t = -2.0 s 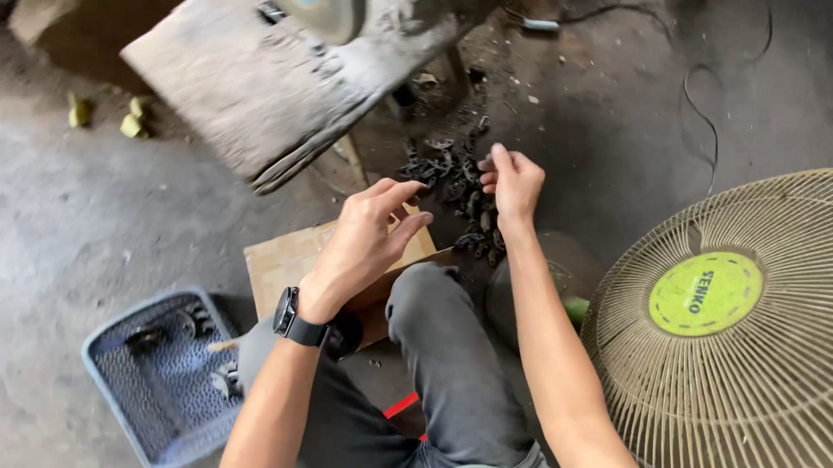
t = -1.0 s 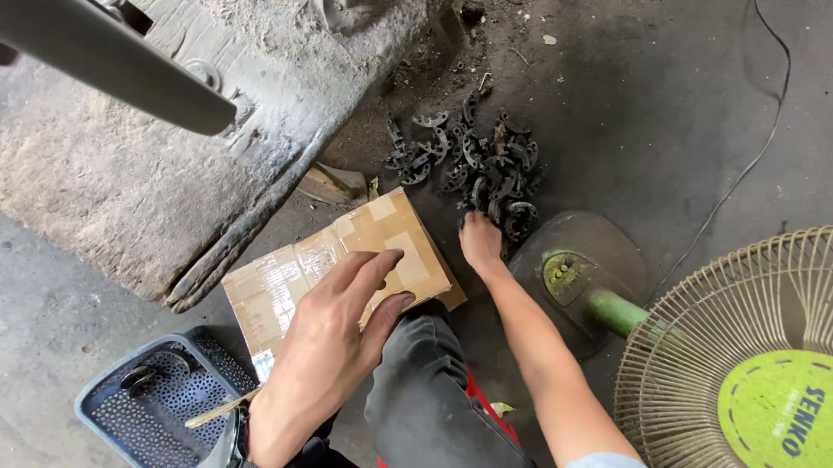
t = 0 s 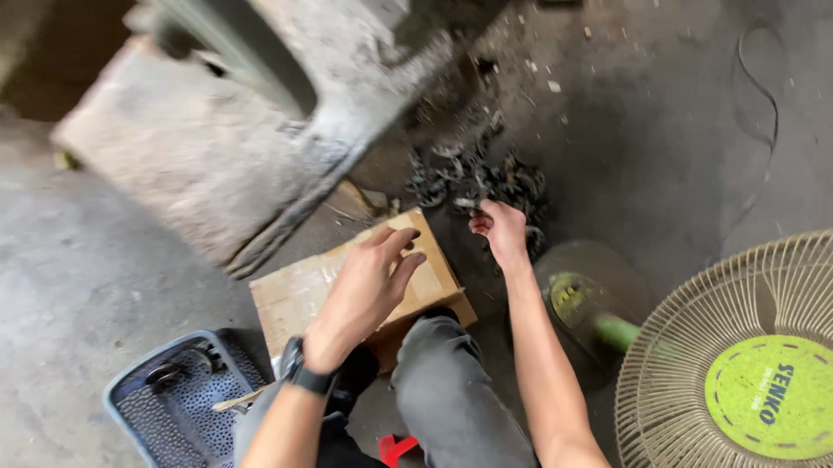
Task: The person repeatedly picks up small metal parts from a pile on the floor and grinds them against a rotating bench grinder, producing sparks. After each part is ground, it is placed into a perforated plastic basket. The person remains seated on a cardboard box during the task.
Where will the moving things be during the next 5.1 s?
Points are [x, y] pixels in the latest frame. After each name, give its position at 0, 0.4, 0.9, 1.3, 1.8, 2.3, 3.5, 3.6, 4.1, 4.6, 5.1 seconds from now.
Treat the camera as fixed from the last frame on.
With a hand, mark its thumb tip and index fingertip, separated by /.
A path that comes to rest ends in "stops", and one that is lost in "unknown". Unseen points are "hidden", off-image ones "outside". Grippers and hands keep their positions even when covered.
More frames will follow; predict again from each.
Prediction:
curved metal brake shoe: [471, 208] [415, 232] [451, 221] [472, 237] hidden hidden hidden hidden hidden hidden hidden
curved metal brake shoe: hidden hidden hidden hidden hidden [491, 208] [322, 148] [317, 147] [313, 147] [305, 150] [305, 156]
left hand: [421, 258]/[416, 235] [390, 231]/[392, 197] [399, 250]/[383, 217] [435, 284]/[422, 240] [444, 303]/[434, 256] [437, 279]/[428, 246] [300, 175]/[292, 156] [295, 171]/[286, 155] [294, 162]/[286, 149] [288, 170]/[282, 154] [292, 176]/[283, 160]
right hand: [490, 204]/[484, 208] [446, 250]/[444, 232] [455, 241]/[462, 226] [466, 248]/[473, 241] [500, 224]/[506, 232] [503, 199]/[496, 201] [363, 141]/[356, 136] [357, 142]/[349, 134] [358, 141]/[351, 130] [347, 142]/[341, 129] [345, 143]/[337, 130]

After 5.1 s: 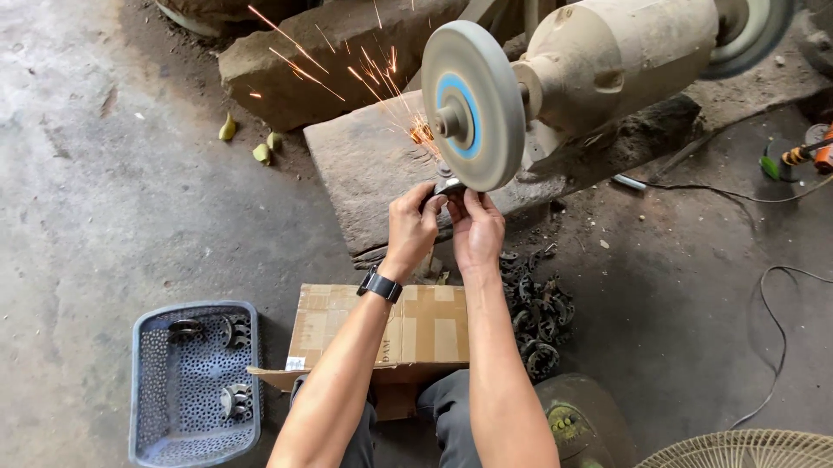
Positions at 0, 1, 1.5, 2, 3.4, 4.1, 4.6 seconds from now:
left hand: [439, 198]/[437, 186] [432, 208]/[429, 199] [431, 204]/[429, 196] [432, 203]/[429, 194] [431, 206]/[428, 192] [429, 201]/[426, 187] [428, 211]/[425, 201]
right hand: [473, 190]/[468, 180] [464, 195]/[461, 187] [464, 192]/[459, 185] [464, 191]/[460, 184] [462, 191]/[457, 184] [464, 192]/[458, 183] [460, 196]/[455, 191]

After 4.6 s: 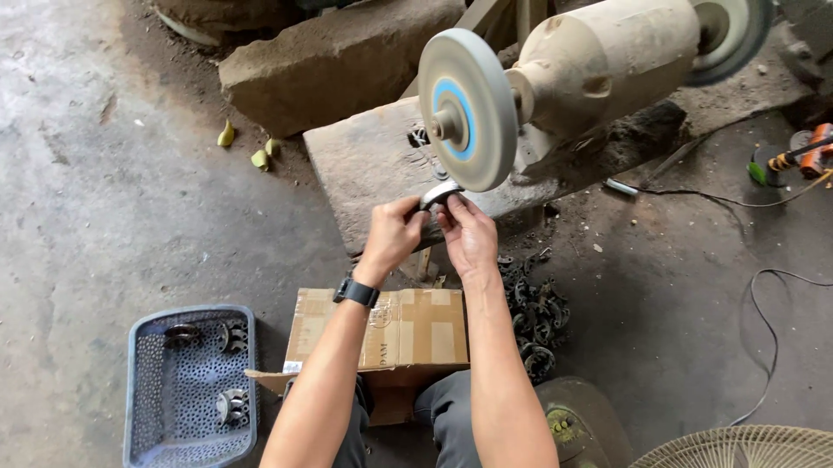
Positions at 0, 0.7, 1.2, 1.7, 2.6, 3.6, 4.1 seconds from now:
left hand: [424, 213]/[422, 203] [424, 206]/[424, 192] [420, 204]/[421, 190] [421, 209]/[421, 198] [417, 206]/[416, 196] [416, 202]/[415, 188] [407, 200]/[406, 185]

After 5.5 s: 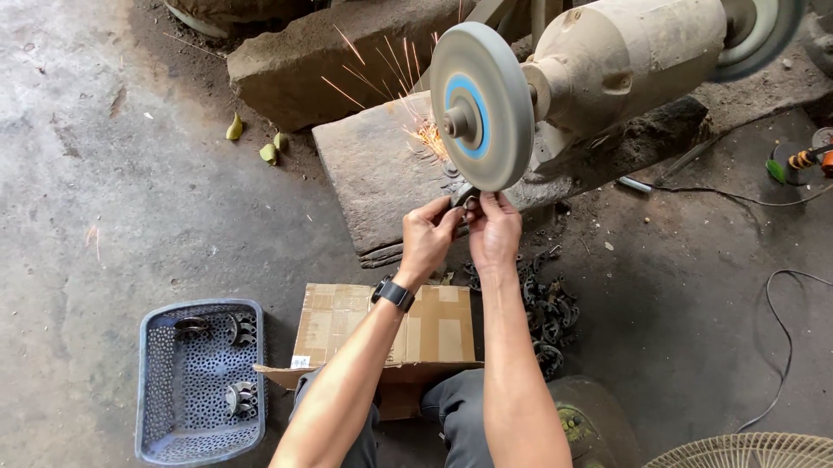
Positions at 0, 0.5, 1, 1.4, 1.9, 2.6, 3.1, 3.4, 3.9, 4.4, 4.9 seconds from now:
curved metal brake shoe: [465, 195] [460, 198] [455, 197] [463, 197] [467, 197] [451, 194] [474, 200] [475, 199] [479, 198] [445, 193] [467, 200]
left hand: [461, 208]/[462, 207] [458, 209]/[460, 211] [447, 211]/[444, 200] [461, 208]/[464, 201] [464, 208]/[467, 212] [434, 212]/[431, 195] [471, 208]/[475, 208] [475, 201]/[479, 196] [475, 200]/[479, 196] [432, 212]/[434, 205] [466, 215]/[465, 224]
right hand: [489, 189]/[484, 184] [486, 188]/[481, 183] [481, 195]/[475, 190] [491, 190]/[486, 184] [494, 190]/[490, 183] [469, 194]/[463, 187] [498, 187]/[494, 181] [505, 188]/[501, 179] [505, 187]/[500, 179] [463, 195]/[456, 188] [485, 190]/[479, 189]

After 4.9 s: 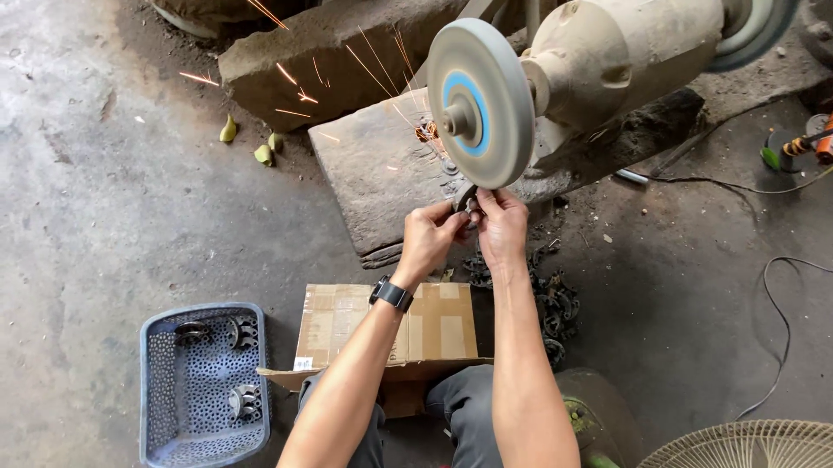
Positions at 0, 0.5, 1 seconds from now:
curved metal brake shoe: [465, 196] [457, 188] [446, 187]
left hand: [464, 211]/[463, 220] [449, 210]/[452, 204] [433, 196]/[431, 185]

